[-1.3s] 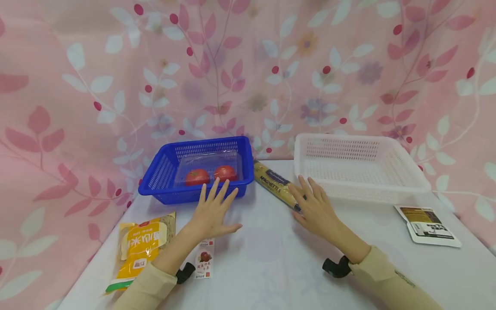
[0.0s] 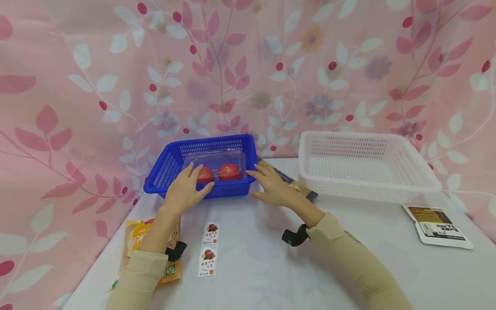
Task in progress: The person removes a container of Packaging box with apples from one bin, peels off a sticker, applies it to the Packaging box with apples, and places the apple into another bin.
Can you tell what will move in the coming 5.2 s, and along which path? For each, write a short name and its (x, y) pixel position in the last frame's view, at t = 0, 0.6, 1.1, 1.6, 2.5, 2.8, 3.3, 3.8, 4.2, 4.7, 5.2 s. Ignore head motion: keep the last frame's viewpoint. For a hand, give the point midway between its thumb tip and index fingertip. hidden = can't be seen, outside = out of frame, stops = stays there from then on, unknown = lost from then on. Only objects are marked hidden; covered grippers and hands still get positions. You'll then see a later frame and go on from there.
clear plastic box of red fruit: (215, 167) (215, 167) (215, 167) (212, 166) (212, 166) (212, 166) (210, 163) (209, 159) (210, 154) (216, 149) (226, 151)
left hand: (205, 175) (187, 165) (186, 162) (192, 165) (196, 168) (197, 169) (196, 166) (194, 162) (193, 157) (197, 150) (209, 153)
right hand: (246, 183) (229, 169) (223, 164) (224, 163) unknown

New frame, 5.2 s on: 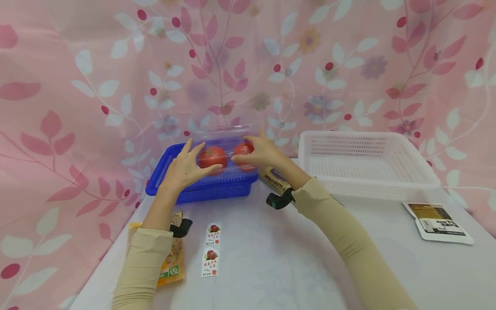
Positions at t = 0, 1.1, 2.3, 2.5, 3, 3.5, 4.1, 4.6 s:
clear plastic box of red fruit: (226, 152) (264, 169) (283, 213) (283, 218) (284, 226) stops
left hand: (209, 154) (246, 177) (258, 220) (257, 227) (259, 235) (259, 237) (253, 237) (223, 244)
right hand: (236, 147) (282, 172) (308, 218) (307, 223) (308, 232) (309, 233) (309, 232) (311, 226)

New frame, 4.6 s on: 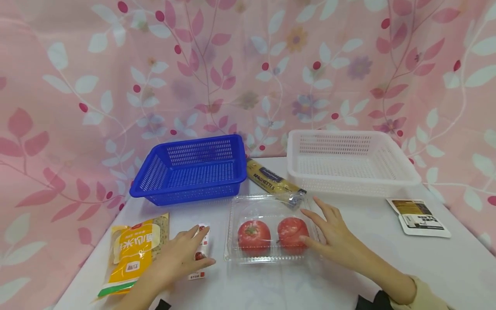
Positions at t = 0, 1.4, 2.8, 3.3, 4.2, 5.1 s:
fruit label sticker: (202, 234) (208, 243) (235, 217) (257, 212) (275, 215) (279, 214)
white sticker backing strip: (201, 253) (206, 261) (244, 233) (265, 233) (288, 228) (290, 237)
left hand: (211, 246) (208, 255) (233, 230) (258, 229) (277, 238) (278, 240)
right hand: (299, 226) (293, 236) (279, 231) (266, 231) (268, 235) (273, 231)

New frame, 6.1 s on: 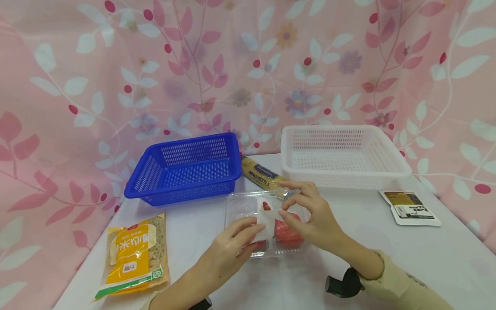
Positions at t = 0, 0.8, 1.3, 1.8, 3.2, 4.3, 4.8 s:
fruit label sticker: (270, 208) (276, 196) (278, 195) (282, 195) (269, 206) stops
white sticker backing strip: (263, 226) (241, 225) (201, 228) (193, 238) stops
left hand: (259, 238) (237, 233) (198, 222) (194, 230) (201, 234) (262, 216) (261, 219)
right hand: (281, 215) (287, 204) (289, 203) (291, 202) (272, 213) (263, 221) (264, 224)

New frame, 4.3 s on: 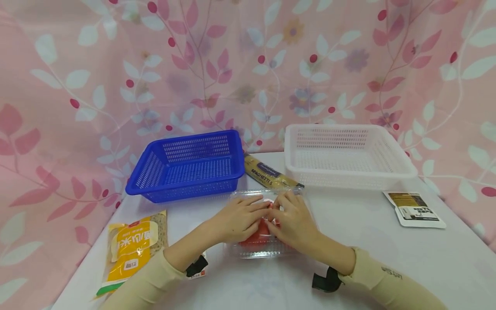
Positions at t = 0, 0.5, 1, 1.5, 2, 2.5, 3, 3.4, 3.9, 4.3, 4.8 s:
clear plastic box of red fruit: (270, 223) (270, 223) (270, 223) (270, 223) (270, 223) (270, 223) (269, 226) (270, 226) (275, 224) (285, 213) (298, 185)
fruit label sticker: (268, 206) (270, 208) (270, 210) (270, 213) (270, 213) (270, 213) (269, 213) (269, 214) (274, 211) (285, 198) (298, 173)
left hand: (265, 216) (265, 219) (267, 233) (258, 241) (248, 246) (225, 222) (238, 232) (244, 234) (250, 232) (258, 220) (269, 193)
right hand: (267, 221) (267, 224) (272, 229) (279, 236) (282, 239) (296, 223) (294, 227) (291, 228) (297, 227) (309, 215) (325, 191)

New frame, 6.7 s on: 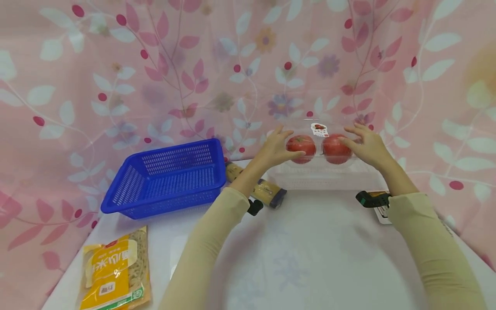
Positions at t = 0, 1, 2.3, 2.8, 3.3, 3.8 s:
clear plastic box of red fruit: (319, 143) (313, 155) (314, 159) stops
fruit label sticker: (319, 130) (313, 147) stops
left hand: (298, 143) (296, 157) (296, 163) (296, 163) (296, 159) (288, 155)
right hand: (342, 133) (332, 148) (331, 156) (331, 156) (332, 156) (320, 152)

